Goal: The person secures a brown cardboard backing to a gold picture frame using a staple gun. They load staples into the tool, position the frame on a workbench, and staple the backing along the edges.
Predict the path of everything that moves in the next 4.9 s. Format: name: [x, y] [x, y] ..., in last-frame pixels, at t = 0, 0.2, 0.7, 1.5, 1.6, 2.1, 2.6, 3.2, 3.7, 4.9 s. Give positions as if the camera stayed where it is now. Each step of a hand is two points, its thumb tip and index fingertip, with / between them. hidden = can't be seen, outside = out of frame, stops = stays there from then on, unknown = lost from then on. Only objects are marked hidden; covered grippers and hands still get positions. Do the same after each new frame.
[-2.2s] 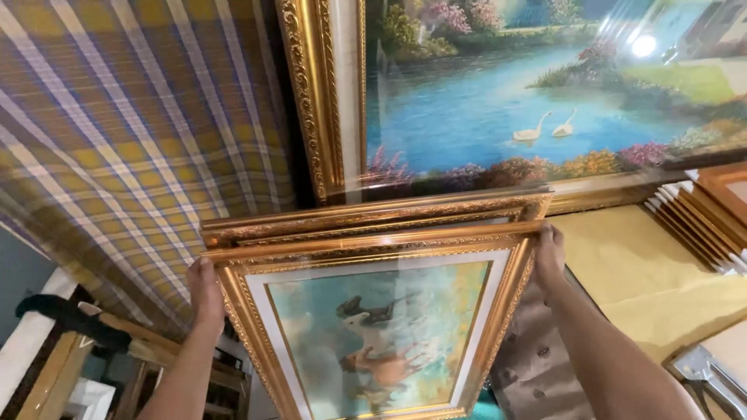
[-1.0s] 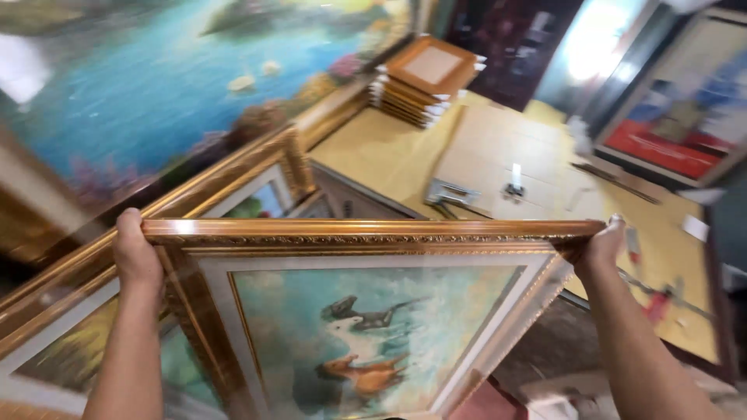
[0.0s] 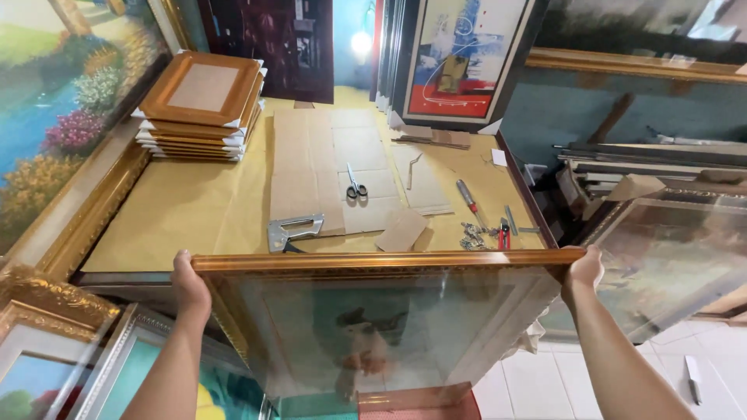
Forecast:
gold-framed horse painting: [379, 333] [377, 322] [360, 312] [360, 309] [367, 312] [413, 305] [480, 311] [476, 315] [486, 319] [415, 315]
small brown cardboard piece: [403, 230] [403, 230] [403, 230] [414, 198] [443, 184] [601, 214] [544, 255] [557, 249] [548, 258] hidden
left hand: [187, 246]/[202, 257] [193, 243]/[201, 243] [333, 244]/[322, 251] [344, 250]/[327, 257] [373, 257]/[350, 265] [563, 225]/[527, 242] [602, 268]/[571, 238] [596, 262]/[567, 233] [600, 273]/[580, 247] [620, 263]/[568, 246]
right hand: [595, 249]/[577, 253] [592, 244]/[577, 252] [439, 191]/[442, 184] [437, 176]/[438, 176] [474, 170]/[474, 167] [629, 245]/[651, 239] [590, 274]/[589, 265] [574, 287]/[611, 260] [568, 283]/[577, 257] [362, 230]/[348, 209]

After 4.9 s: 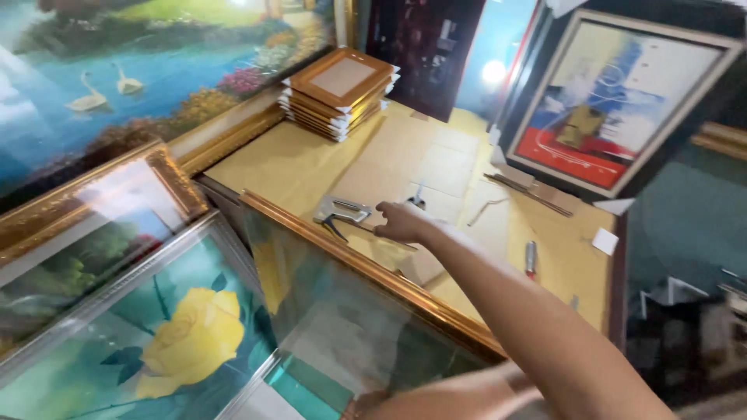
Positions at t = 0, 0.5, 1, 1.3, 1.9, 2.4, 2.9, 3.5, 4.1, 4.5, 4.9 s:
gold-framed horse painting: [350, 321] [371, 343] [395, 367] [410, 383] outside outside outside outside outside outside outside
silver staple gun: [343, 215] [341, 212] [392, 206] [585, 281] outside outside outside outside outside outside outside
right hand: [375, 232]/[378, 211] [329, 229]/[340, 206] [382, 229]/[400, 206] [578, 303]/[592, 312] outside outside outside outside outside outside outside

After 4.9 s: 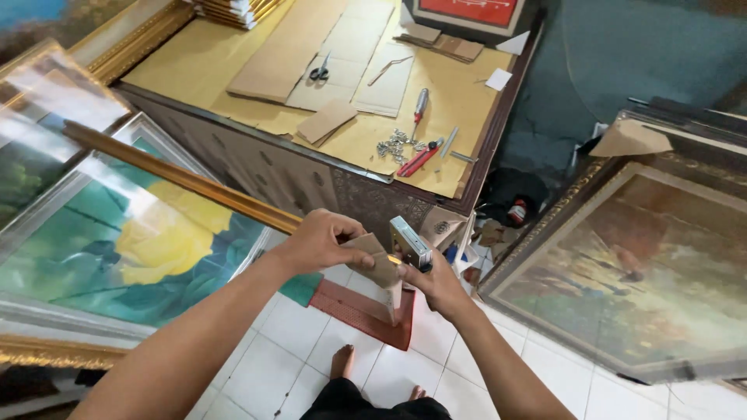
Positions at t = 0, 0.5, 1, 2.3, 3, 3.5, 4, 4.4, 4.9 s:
gold-framed horse painting: [263, 247] [261, 236] [263, 226] [261, 247] [235, 259] [237, 272] [241, 262] [270, 218] [274, 206]
small brown cardboard piece: [373, 259] [391, 235] [396, 225] [394, 279] [367, 328] [363, 342] [364, 313] [404, 256] [409, 198]
silver staple gun: [410, 244] [425, 240] [433, 227] [421, 249] [392, 301] [381, 313] [373, 237] [374, 194] [431, 135]
left hand: [377, 264]/[357, 256] [396, 215]/[382, 222] [398, 212]/[390, 195] [388, 274]/[390, 257] [357, 332]/[358, 310] [349, 345]/[349, 320] [358, 325]/[351, 300] [399, 237]/[385, 227] [399, 173]/[400, 156]
right hand: [394, 264]/[398, 249] [404, 240]/[423, 246] [407, 220]/[422, 228] [423, 259]/[407, 250] [389, 286]/[383, 297] [360, 302]/[362, 308] [388, 251]/[363, 246] [377, 226]/[367, 196] [410, 153]/[432, 143]

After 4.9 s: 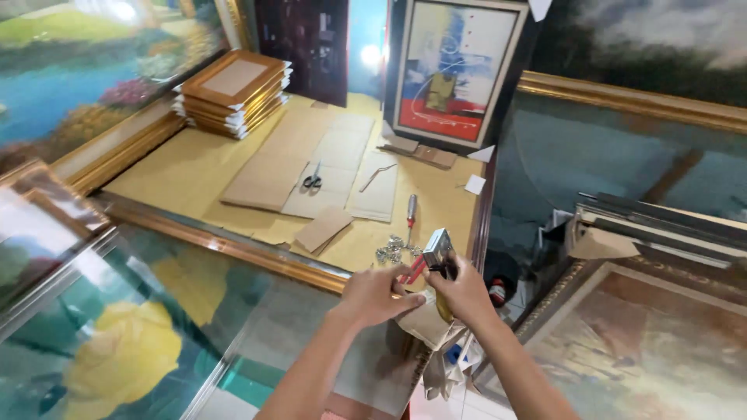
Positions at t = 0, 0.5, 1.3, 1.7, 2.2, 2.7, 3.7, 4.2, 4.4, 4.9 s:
gold-framed horse painting: [274, 327] [266, 276] stops
small brown cardboard piece: [427, 322] [431, 294] stops
silver staple gun: [440, 257] [429, 205] [406, 195] [402, 215] [395, 205] [389, 211] [387, 213] [389, 209] stops
short strip of staples: [457, 257] [457, 257] [457, 257] [457, 257] [438, 236] [415, 211] [413, 201] [412, 196] [426, 227] [444, 245]
left hand: [417, 299]/[412, 277] [409, 188]/[408, 209] [400, 212]/[400, 199] [398, 235]/[399, 223] [387, 222]/[388, 211] [389, 226]/[389, 217] [391, 225]/[390, 218] [388, 223]/[388, 214] [380, 220]/[380, 213] [380, 223]/[379, 216]
right hand: [424, 276]/[439, 261] [426, 240]/[427, 203] [442, 183]/[440, 200] [462, 191]/[455, 203] [428, 262]/[428, 262] [411, 209]/[409, 202] [398, 211]/[400, 207] [412, 200]/[411, 194] [424, 229]/[424, 225] [438, 256]/[439, 250]

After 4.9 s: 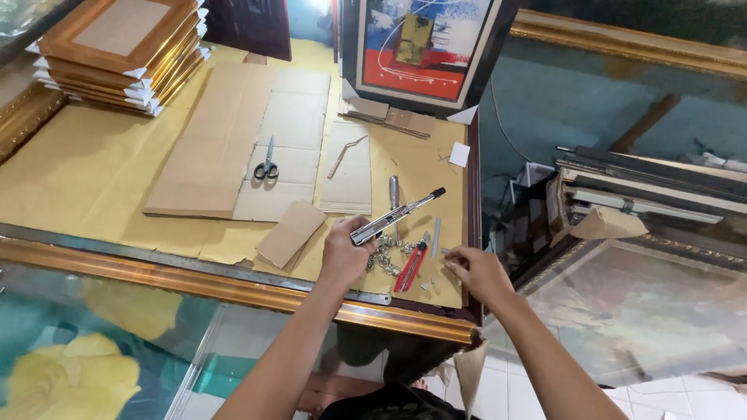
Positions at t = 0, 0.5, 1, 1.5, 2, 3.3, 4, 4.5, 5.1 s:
silver staple gun: [381, 224] [393, 236] [388, 247] [386, 245] [389, 240] [390, 236] [388, 239] [388, 238] [390, 233]
left hand: [376, 245]/[375, 236] [389, 256]/[389, 245] [395, 262]/[392, 250] [395, 259]/[392, 247] [395, 254]/[393, 245] [395, 253]/[392, 243] [393, 255]/[390, 245] stops
right hand: [446, 268]/[444, 259] [456, 221]/[456, 212] [408, 244]/[396, 232] [402, 244]/[392, 231] [413, 252]/[400, 241] [418, 228]/[423, 225] [406, 244]/[411, 224] [404, 250]/[401, 237] [431, 292]/[427, 281]

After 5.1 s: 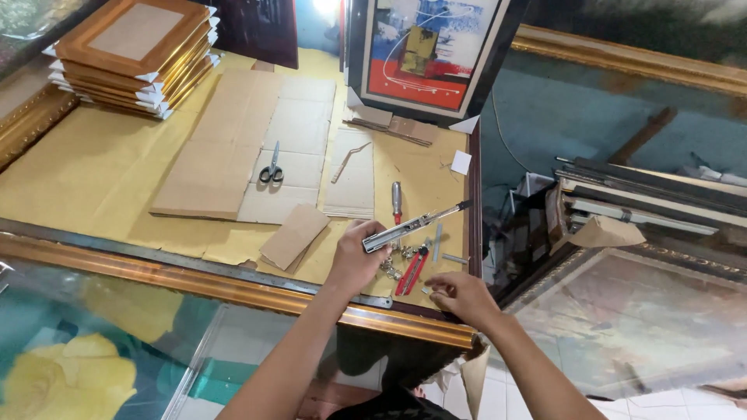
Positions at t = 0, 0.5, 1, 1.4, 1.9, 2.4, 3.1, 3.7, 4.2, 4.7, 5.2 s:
tiny block of staples: [427, 289] [432, 275] [436, 281] [442, 274] [413, 236] [413, 237] hidden hidden hidden hidden hidden
right hand: [433, 294]/[428, 283] [437, 281]/[429, 271] [436, 282]/[431, 276] [447, 279]/[442, 273] [424, 241]/[416, 234] [419, 242]/[416, 234] [417, 243]/[418, 241] [416, 247]/[421, 242] [450, 237]/[449, 223] [451, 277]/[451, 272] [444, 245]/[445, 239]

